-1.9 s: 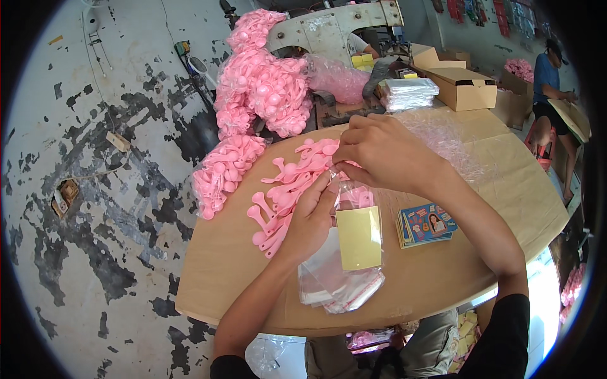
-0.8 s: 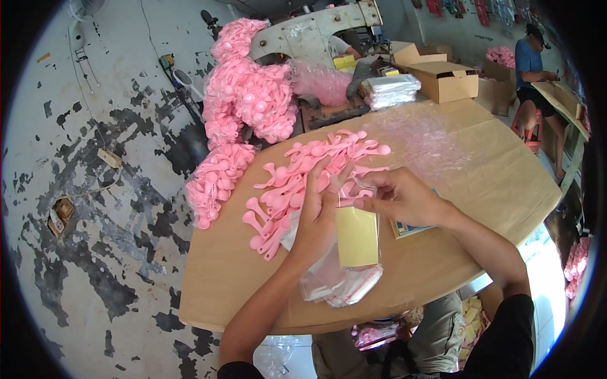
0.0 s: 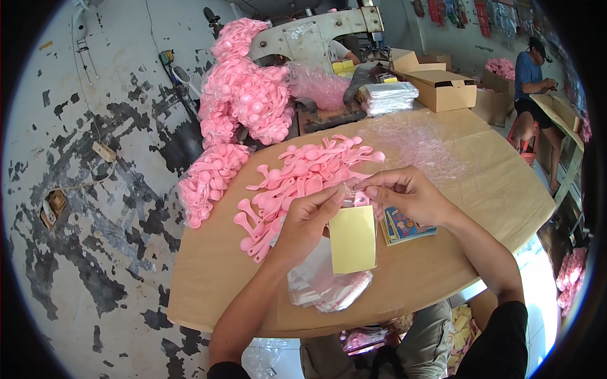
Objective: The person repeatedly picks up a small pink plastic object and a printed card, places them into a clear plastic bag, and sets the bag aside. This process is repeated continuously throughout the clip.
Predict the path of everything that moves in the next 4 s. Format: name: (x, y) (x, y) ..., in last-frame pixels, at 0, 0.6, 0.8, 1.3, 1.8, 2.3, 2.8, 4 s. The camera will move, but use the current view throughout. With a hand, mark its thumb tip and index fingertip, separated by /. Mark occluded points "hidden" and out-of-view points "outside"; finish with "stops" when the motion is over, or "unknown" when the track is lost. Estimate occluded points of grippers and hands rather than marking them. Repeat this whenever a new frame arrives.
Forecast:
clear bag packed with card and pink scoop: (353, 233) (352, 242) (356, 236) (486, 313) hidden hidden hidden hidden
clear plastic bag: hidden hidden hidden (323, 261) (323, 260) (342, 190) (320, 196) (326, 206)
blue printed card with yellow back: (408, 226) (408, 226) (408, 226) (408, 226) (408, 226) (408, 226) (390, 187) (351, 198)
left hand: (338, 197)/(347, 185) (334, 214)/(329, 221) (349, 229)/(336, 218) (289, 270)/(293, 246) (325, 307)/(332, 285) (331, 177)/(347, 175) (316, 186)/(323, 179) (333, 189)/(343, 188)
right hand: (369, 192)/(356, 191) (388, 207)/(372, 216) (400, 192)/(377, 177) (473, 249)/(464, 246) (356, 242)/(357, 238) (393, 200)/(391, 190) (389, 189)/(393, 193) (364, 206)/(357, 205)

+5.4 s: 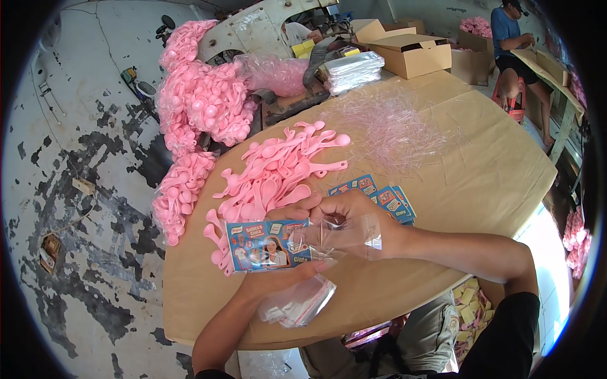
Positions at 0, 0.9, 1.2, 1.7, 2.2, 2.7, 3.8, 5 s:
clear plastic bag: (302, 242) (241, 199) (236, 197) (249, 202) (252, 205) (249, 203) (248, 209) (298, 190)
blue printed card with yellow back: (270, 244) (205, 215) (204, 210) (196, 224) (204, 227) (208, 222) (207, 227) (257, 231)
pink plastic scoop: hidden hidden (303, 131) (286, 191) (284, 192) (292, 183) (248, 208) (291, 163)
left hand: (326, 264)/(305, 213) (261, 199)/(241, 177) (254, 194)/(236, 175) (264, 202)/(253, 174) (266, 201)/(255, 182) (265, 197)/(252, 183) (270, 200)/(257, 179) (313, 197)/(323, 190)
right hand: (304, 237)/(320, 239) (331, 167)/(325, 161) (319, 137)/(317, 127) (307, 184)/(299, 185) (313, 170)/(310, 178) (349, 132)/(343, 124) (314, 186)/(308, 186) (255, 107)/(261, 106)

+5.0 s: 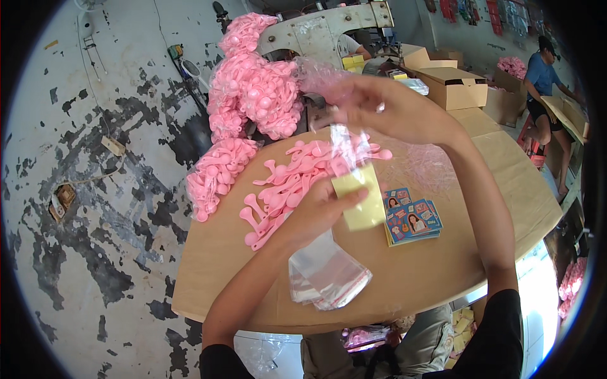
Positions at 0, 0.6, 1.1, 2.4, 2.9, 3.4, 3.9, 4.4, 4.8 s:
clear plastic bag: (357, 185) (364, 218) (365, 235) (360, 228) (353, 220) (363, 220) (364, 223) (367, 231) (369, 233)
blue printed card with yellow back: (360, 198) (368, 229) (366, 245) (362, 237) (356, 229) (366, 228) (366, 230) (366, 236) (368, 238)
pink plastic scoop: (355, 161) (347, 196) (351, 207) (348, 203) (343, 195) (347, 198) (347, 195) (353, 198) (357, 201)
left hand: (365, 194)/(371, 191) (331, 187)/(333, 161) (343, 196)/(347, 173) (341, 193)/(345, 169) (330, 187)/(333, 167) (339, 185)/(351, 176) (342, 192)/(350, 179) (344, 203)/(354, 198) (359, 212)/(353, 202)
right hand: (341, 108)/(341, 108) (337, 158)/(333, 150) (347, 168)/(347, 163) (379, 168)/(370, 163) (406, 123)/(399, 113) (362, 193)/(357, 190) (372, 187)/(363, 180) (393, 198)/(380, 199) (399, 198)/(386, 199)

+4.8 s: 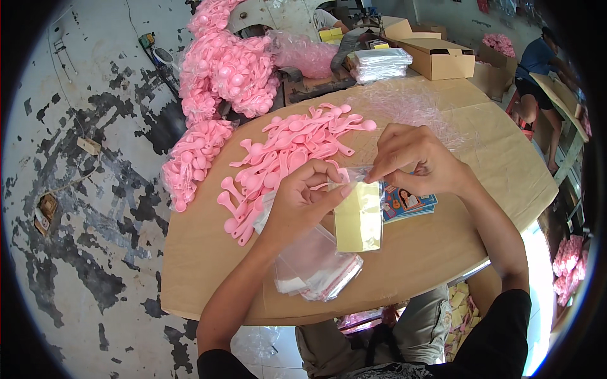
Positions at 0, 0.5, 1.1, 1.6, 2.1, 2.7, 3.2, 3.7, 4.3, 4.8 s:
clear plastic bag: (358, 212) (463, 202) hidden hidden hidden hidden hidden hidden hidden hidden
blue printed card with yellow back: (358, 218) (464, 210) hidden hidden hidden hidden hidden hidden hidden hidden
clear plastic bag: hidden (314, 254) (309, 243) (323, 179) (310, 217) (315, 238) (337, 188) (321, 158) (314, 172) (330, 174)
blue printed card with yellow back: (408, 200) (408, 200) (408, 200) (408, 200) (408, 200) (408, 200) (408, 200) (396, 187) (366, 153) (352, 167)
left hand: (346, 189)/(338, 177) (304, 231)/(299, 188) (313, 293)/(301, 262) (319, 300)/(307, 265) (274, 207)/(272, 190) (312, 275)/(321, 253) (352, 174)/(356, 168) (314, 153)/(322, 144) (306, 152)/(313, 145) (335, 162)/(340, 154)
right hand: (391, 171)/(377, 173) (464, 182)/(449, 166) (333, 244)/(351, 237) (352, 173)/(357, 179) (340, 210)/(349, 219) (342, 219)/(340, 217) (358, 172)/(352, 180) (406, 186)/(406, 174) (373, 156)/(368, 159) (366, 175)/(361, 176)

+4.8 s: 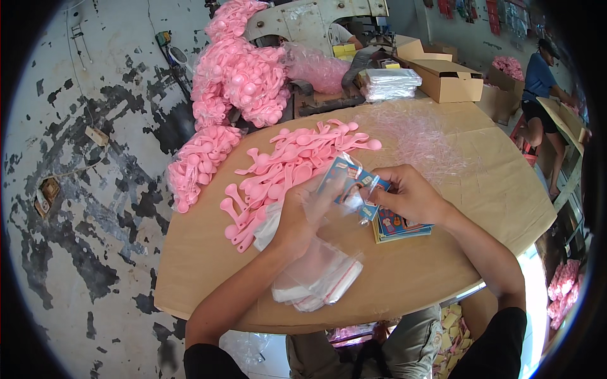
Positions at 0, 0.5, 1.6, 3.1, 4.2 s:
clear plastic bag: (332, 191) (340, 188) (253, 160) (283, 163) (343, 182)
blue printed card with yellow back: (354, 187) (344, 188) (233, 163) (254, 168) (346, 194)
pink plastic scoop: hidden hidden (332, 188) (332, 156) (336, 155)
left hand: (338, 180)/(343, 172) (329, 176)/(335, 159) (264, 146)/(257, 135) (282, 156)/(278, 131) (343, 191)/(345, 170)
right hand: (366, 194)/(362, 195) (357, 192)/(350, 190) (341, 187)/(351, 182) (351, 149)/(339, 150) (316, 111)/(321, 109)

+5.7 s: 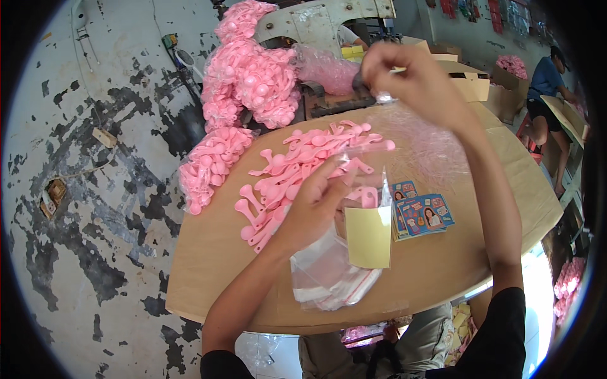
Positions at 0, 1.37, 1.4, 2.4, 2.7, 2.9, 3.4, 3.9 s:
clear plastic bag: (368, 226) (364, 210) (360, 210) (367, 211) (375, 208) (375, 209) (378, 215) (378, 213)
blue printed card with yellow back: (368, 237) (366, 218) (362, 218) (367, 219) (376, 214) (375, 215) (377, 220) (377, 221)
pink plastic scoop: (366, 197) (356, 183) (353, 184) (367, 185) (371, 183) (370, 184) (377, 188) (374, 188)
left hand: (345, 173)/(353, 156) (337, 167)/(348, 158) (336, 166)/(348, 159) (350, 175)/(361, 171) (355, 179)/(364, 171) (357, 186)/(365, 180) (361, 190)/(355, 196) (374, 214)/(357, 196)
right hand: (370, 90)/(372, 92) (431, 113)/(424, 109) (433, 107)/(426, 101) (376, 188)/(368, 180) (383, 180)/(373, 174) (390, 182)/(377, 179) (401, 187)/(392, 190) (390, 190)/(383, 178)

